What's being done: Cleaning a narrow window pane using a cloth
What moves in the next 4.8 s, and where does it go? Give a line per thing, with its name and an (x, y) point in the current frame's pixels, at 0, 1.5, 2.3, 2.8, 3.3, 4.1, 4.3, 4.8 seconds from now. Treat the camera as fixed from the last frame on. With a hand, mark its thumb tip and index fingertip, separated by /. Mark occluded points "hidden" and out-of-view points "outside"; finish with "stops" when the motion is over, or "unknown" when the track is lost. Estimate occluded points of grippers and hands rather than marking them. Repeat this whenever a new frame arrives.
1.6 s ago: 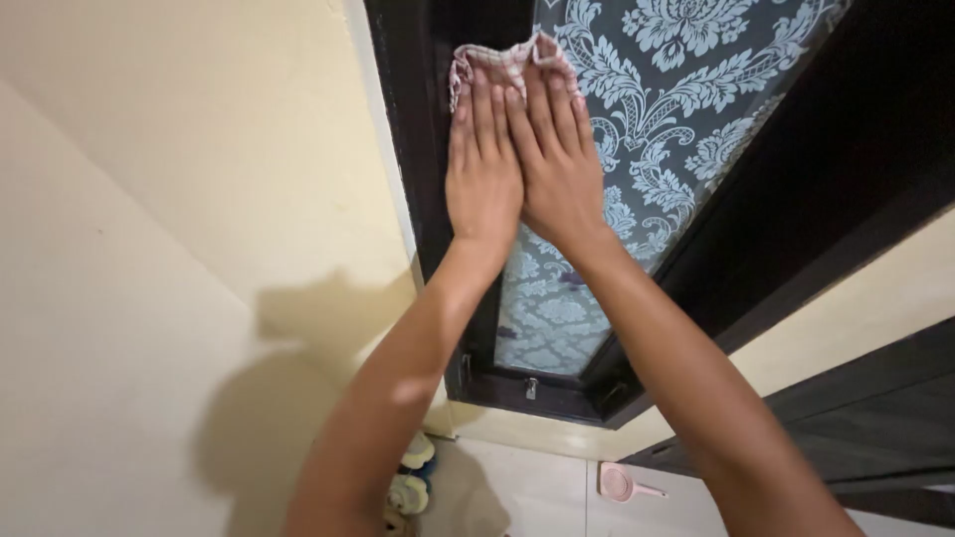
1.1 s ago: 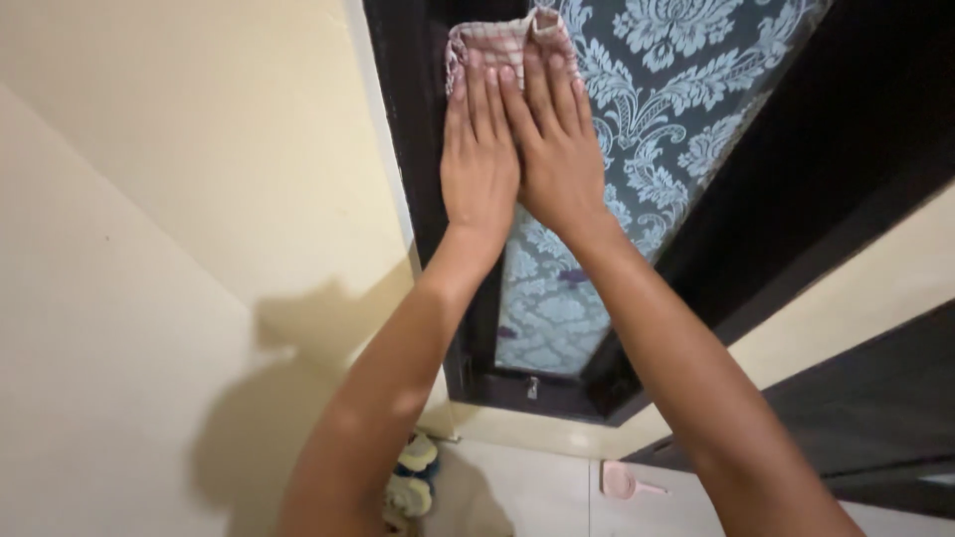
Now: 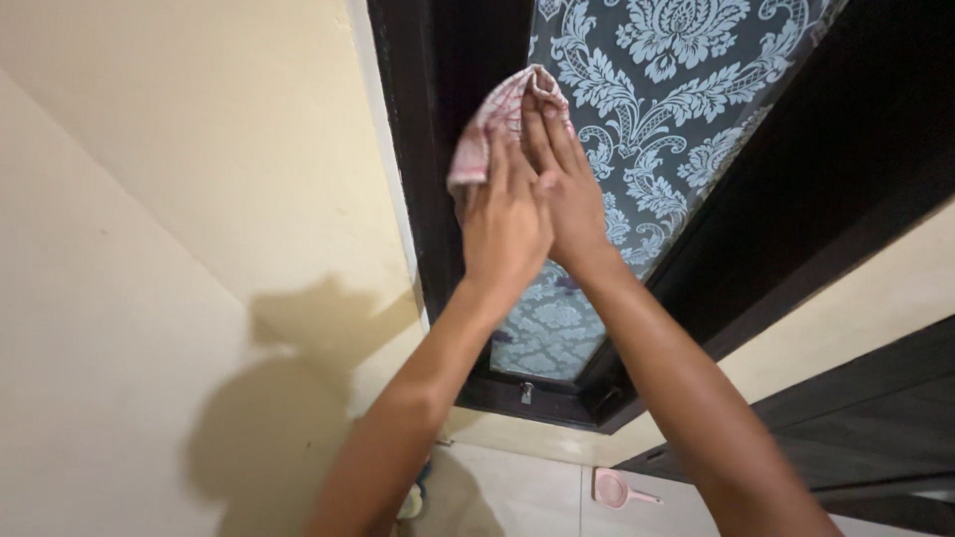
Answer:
red and white checkered cloth: (509, 127) (611, 109) (741, 94) (761, 137) (753, 167) (863, 193) (862, 198) (836, 216)
left hand: (550, 175)/(508, 136) (590, 172)/(633, 79) (720, 141)/(751, 73) (734, 182)/(781, 119) (735, 183)/(774, 149) (810, 231)/(889, 156) (802, 238)/(875, 165) (800, 251)/(851, 185)
right hand: (515, 173)/(506, 124) (602, 167)/(631, 103) (741, 145)/(749, 114) (732, 184)/(781, 126) (751, 191)/(770, 162) (843, 235)/(894, 183) (856, 245)/(911, 191) (822, 259)/(871, 201)

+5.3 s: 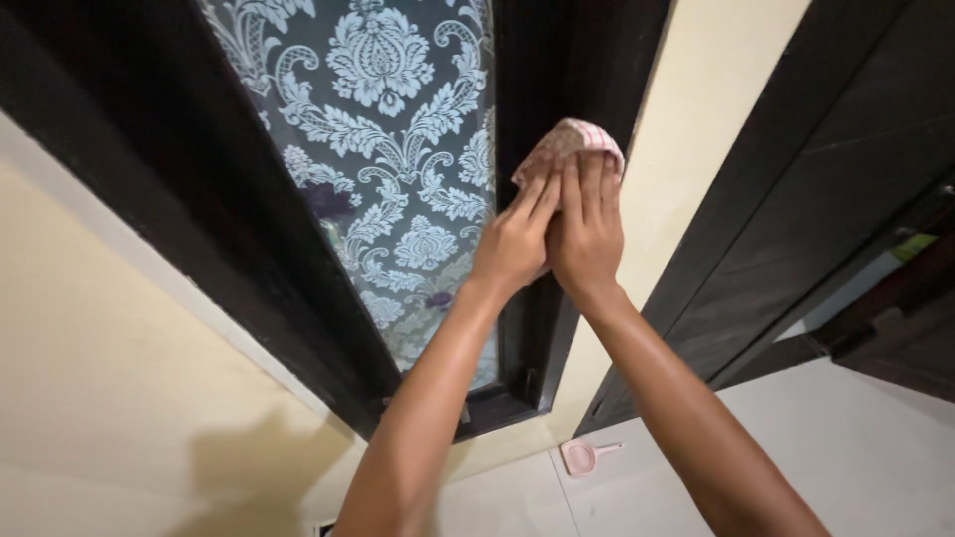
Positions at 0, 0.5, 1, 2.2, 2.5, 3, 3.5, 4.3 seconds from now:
red and white checkered cloth: (569, 167) (552, 197) (572, 199) (488, 173) (495, 206) (499, 191) (499, 149) (498, 187)
left hand: (545, 210)/(567, 167) (508, 209)/(508, 185) (558, 187)/(547, 134) (469, 199)/(493, 154) (484, 246)/(506, 194) (489, 234)/(508, 179) (483, 197)/(497, 128) (483, 220)/(497, 165)
right hand: (568, 200)/(566, 159) (542, 185)/(527, 167) (556, 199)/(543, 184) (500, 197)/(504, 152) (500, 235)/(512, 191) (503, 221)/(517, 176) (511, 189)/(520, 127) (514, 210)/(519, 163)

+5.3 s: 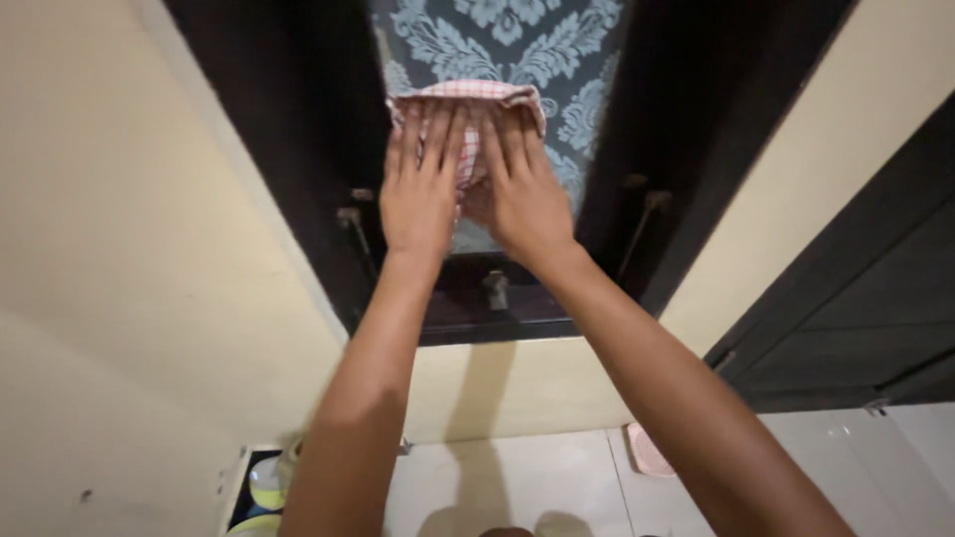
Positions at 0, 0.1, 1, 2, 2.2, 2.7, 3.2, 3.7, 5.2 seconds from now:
red and white checkered cloth: (469, 142) (458, 145) (409, 210) (446, 293) (457, 298) (517, 305) (542, 301) (559, 293) (542, 301)
left hand: (461, 201)/(463, 112) (449, 168)/(446, 126) (407, 236)/(406, 215) (436, 320)/(452, 295) (456, 328)/(462, 295) (511, 339)/(525, 308) (545, 327)/(555, 298) (562, 325)/(579, 293) (527, 289)/(533, 283)
right hand: (486, 179)/(481, 118) (485, 196)/(470, 137) (430, 275)/(410, 226) (456, 318)/(458, 299) (457, 327)/(464, 294) (514, 342)/(535, 300) (549, 308)/(567, 289) (577, 307)/(598, 290) (565, 283)/(553, 270)

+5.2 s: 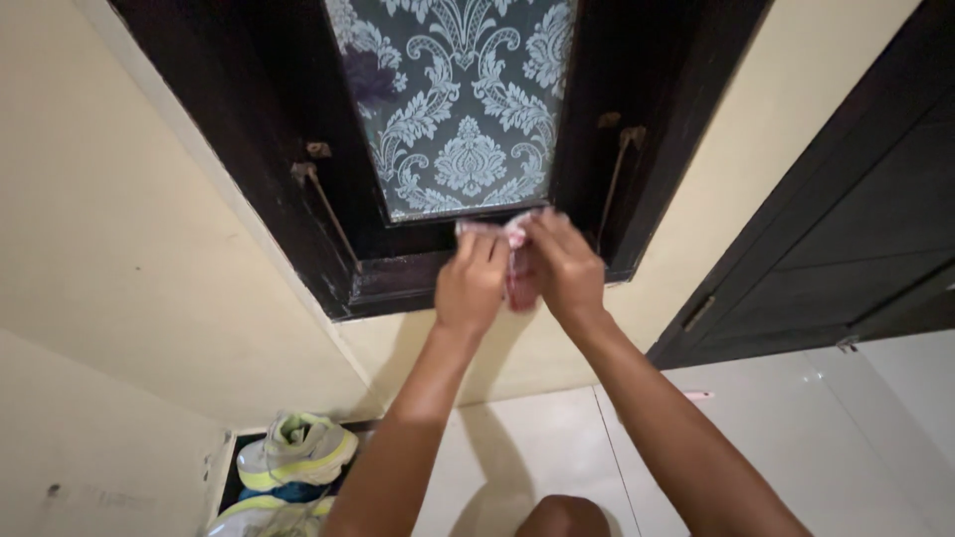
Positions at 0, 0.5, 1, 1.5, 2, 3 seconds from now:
red and white checkered cloth: (513, 257) (482, 223) (489, 221) (499, 160) (492, 92) outside
left hand: (498, 246)/(503, 239) (483, 246)/(477, 218) (501, 253)/(495, 212) (507, 204)/(505, 150) (485, 136)/(504, 78) (493, 34)/outside
right hand: (535, 236)/(522, 222) (497, 243)/(482, 211) (505, 251)/(508, 205) (510, 212)/(516, 152) (491, 150)/(506, 84) (513, 68)/outside

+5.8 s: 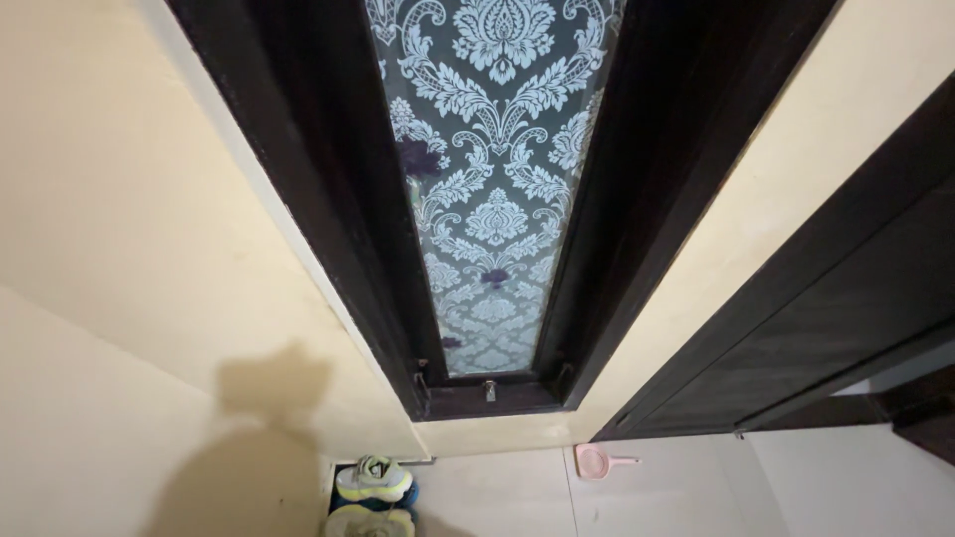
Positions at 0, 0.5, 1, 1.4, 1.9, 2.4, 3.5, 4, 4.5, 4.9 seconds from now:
red and white checkered cloth: hidden hidden hidden hidden hidden hidden hidden hidden (540, 499) (538, 326)

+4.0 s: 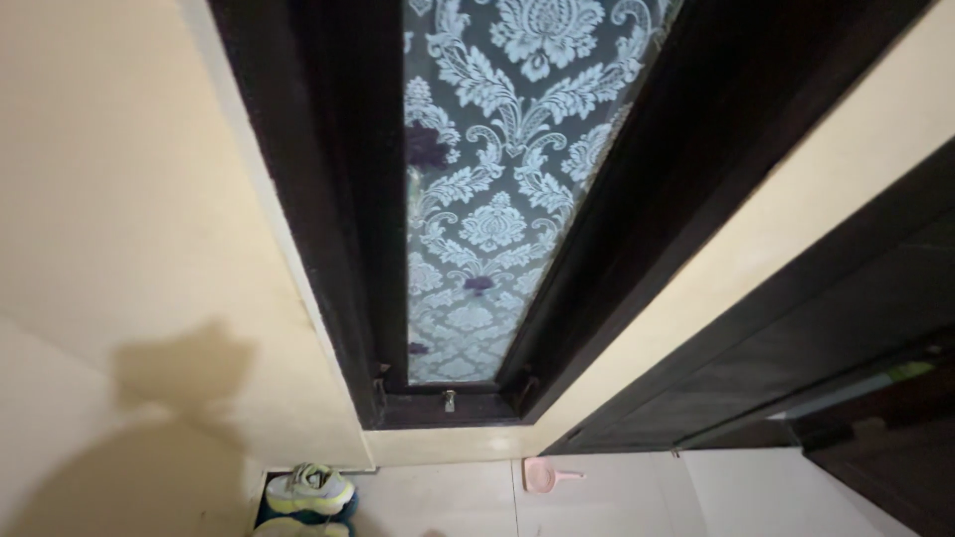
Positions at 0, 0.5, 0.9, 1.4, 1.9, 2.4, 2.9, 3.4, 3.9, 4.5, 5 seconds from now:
red and white checkered cloth: hidden (507, 521) (536, 340) (555, 289) (532, 270) (526, 251) (522, 274) (526, 312) (522, 277) (551, 275) (559, 210)

